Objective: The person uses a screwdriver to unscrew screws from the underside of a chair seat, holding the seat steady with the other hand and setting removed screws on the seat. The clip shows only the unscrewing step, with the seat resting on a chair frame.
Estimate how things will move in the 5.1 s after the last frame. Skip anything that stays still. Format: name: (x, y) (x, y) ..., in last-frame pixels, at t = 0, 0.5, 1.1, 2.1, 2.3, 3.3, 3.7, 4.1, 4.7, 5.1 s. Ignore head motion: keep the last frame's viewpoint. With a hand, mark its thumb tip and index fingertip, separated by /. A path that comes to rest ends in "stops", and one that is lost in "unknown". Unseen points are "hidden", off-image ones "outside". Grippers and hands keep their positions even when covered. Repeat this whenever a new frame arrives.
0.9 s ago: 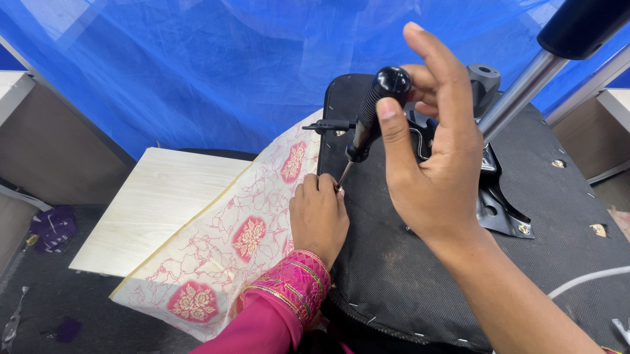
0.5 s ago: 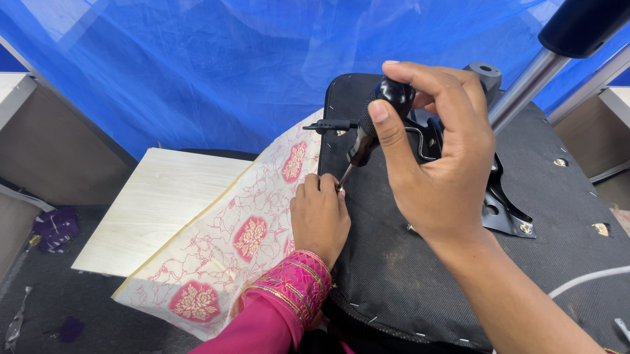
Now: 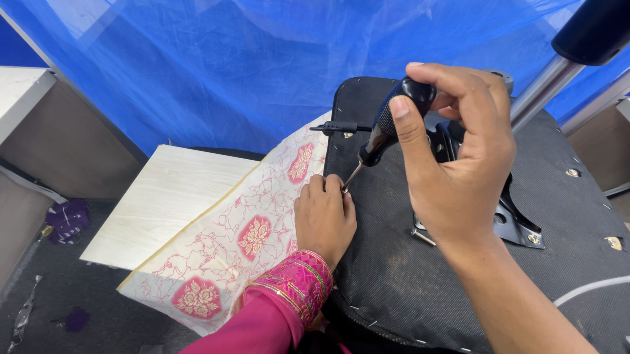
black-handled screwdriver: (385, 129) (382, 129) (383, 132) (382, 134) (378, 133) (381, 131) (381, 131) (384, 133) (385, 134) (375, 144)
right hand: (396, 97)/(410, 78) (403, 100)/(415, 69) (413, 104)/(415, 73) (409, 106)/(417, 73) (399, 106)/(416, 70) (397, 102)/(420, 75) (410, 104)/(418, 74) (405, 102)/(417, 77) (418, 110)/(420, 77) (376, 116)/(402, 73)

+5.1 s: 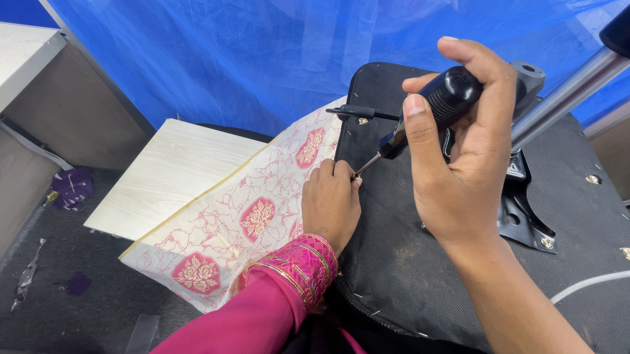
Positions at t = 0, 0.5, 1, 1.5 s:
black-handled screwdriver: (405, 130) (398, 132) (401, 130) (484, 156)
right hand: (409, 98)/(444, 52) (402, 103)/(432, 58) (407, 102)/(438, 56) (509, 110)/(536, 82)

